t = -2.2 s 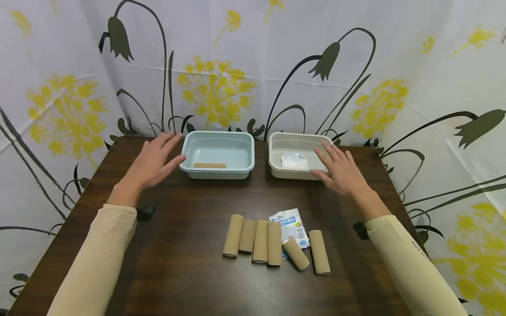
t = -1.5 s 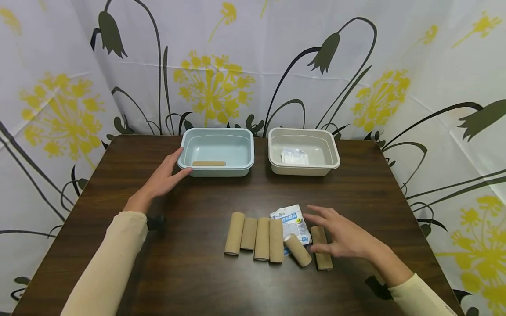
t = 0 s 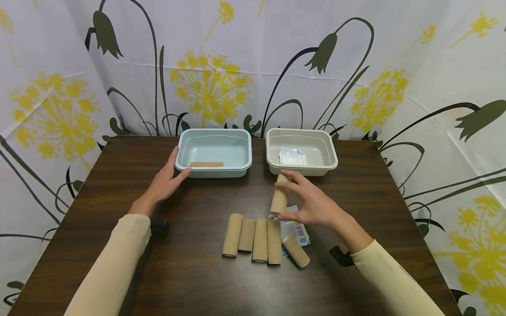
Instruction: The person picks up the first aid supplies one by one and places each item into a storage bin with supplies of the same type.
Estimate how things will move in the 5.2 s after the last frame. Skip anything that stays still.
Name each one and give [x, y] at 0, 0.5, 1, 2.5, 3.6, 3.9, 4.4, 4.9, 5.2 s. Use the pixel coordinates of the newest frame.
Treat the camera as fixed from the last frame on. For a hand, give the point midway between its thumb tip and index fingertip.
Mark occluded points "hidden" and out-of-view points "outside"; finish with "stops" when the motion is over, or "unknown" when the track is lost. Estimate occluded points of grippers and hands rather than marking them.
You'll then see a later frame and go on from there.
brown bandage roll: [279, 197] [249, 163] [241, 150] [229, 156] stops
brown bandage roll: [274, 242] [274, 242] [274, 242] [274, 242] [274, 242] [274, 242] [274, 240] [269, 226] [263, 206]
right hand: [267, 201] [235, 169] [228, 154] [239, 173] [263, 245] [263, 244] [264, 244] [259, 230] [252, 211]

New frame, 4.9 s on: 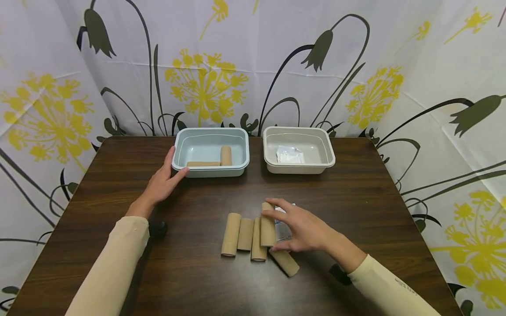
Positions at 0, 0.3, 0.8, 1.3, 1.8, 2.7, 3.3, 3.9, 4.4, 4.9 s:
brown bandage roll: [267, 226] [261, 205] [249, 175] [242, 156] [238, 147] [237, 154] stops
right hand: [257, 230] [250, 210] [239, 180] [229, 160] [226, 151] [228, 157] [234, 181] [244, 238] [246, 243] [245, 242]

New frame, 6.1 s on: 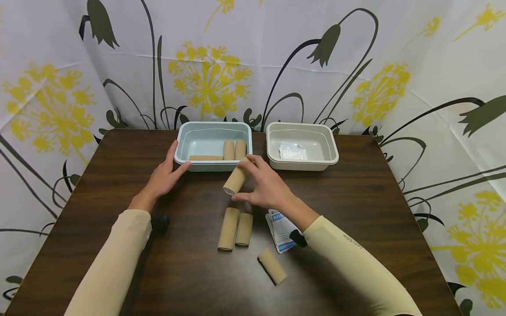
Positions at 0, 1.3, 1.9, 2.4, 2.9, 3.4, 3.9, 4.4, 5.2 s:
brown bandage roll: [236, 177] [207, 141] stops
brown bandage roll: [229, 229] [229, 229] [229, 229] [229, 229] [225, 228] [222, 228] [222, 227] [223, 209] [223, 172]
right hand: [226, 181] [209, 163] [226, 179] [229, 217] [216, 230] [212, 231] [212, 228] [214, 210] [213, 173]

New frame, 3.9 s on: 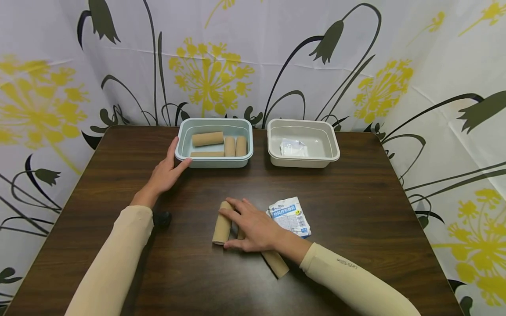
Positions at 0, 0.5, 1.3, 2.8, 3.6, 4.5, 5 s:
brown bandage roll: [223, 224] [224, 206] [224, 169] [210, 144] stops
right hand: [213, 225] [215, 207] [214, 170] [218, 159] [233, 205] [233, 227] [233, 226]

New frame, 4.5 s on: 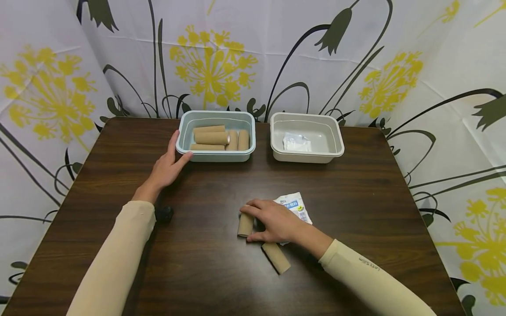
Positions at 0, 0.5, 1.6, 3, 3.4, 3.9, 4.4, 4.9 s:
short brown bandage roll: [246, 223] [247, 222] [248, 147] [235, 141] stops
right hand: [234, 223] [234, 222] [238, 149] [231, 144] [232, 148] [237, 163] [251, 209] [256, 252]

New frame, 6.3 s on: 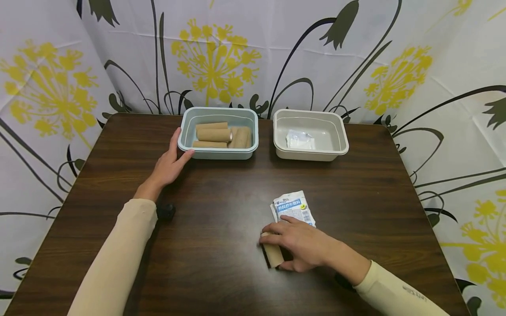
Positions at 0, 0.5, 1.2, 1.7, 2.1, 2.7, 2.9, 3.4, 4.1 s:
short brown bandage roll: [272, 251] [251, 209] [227, 145] [218, 141] stops
white and blue plaster packets: [293, 210] [293, 210] [293, 210] [293, 210] [293, 210] [293, 210] [293, 210] [293, 210] [292, 223]
right hand: [258, 252] [238, 208] [214, 144] [208, 141] [212, 146] [234, 154] [255, 171] [278, 216] [278, 222]

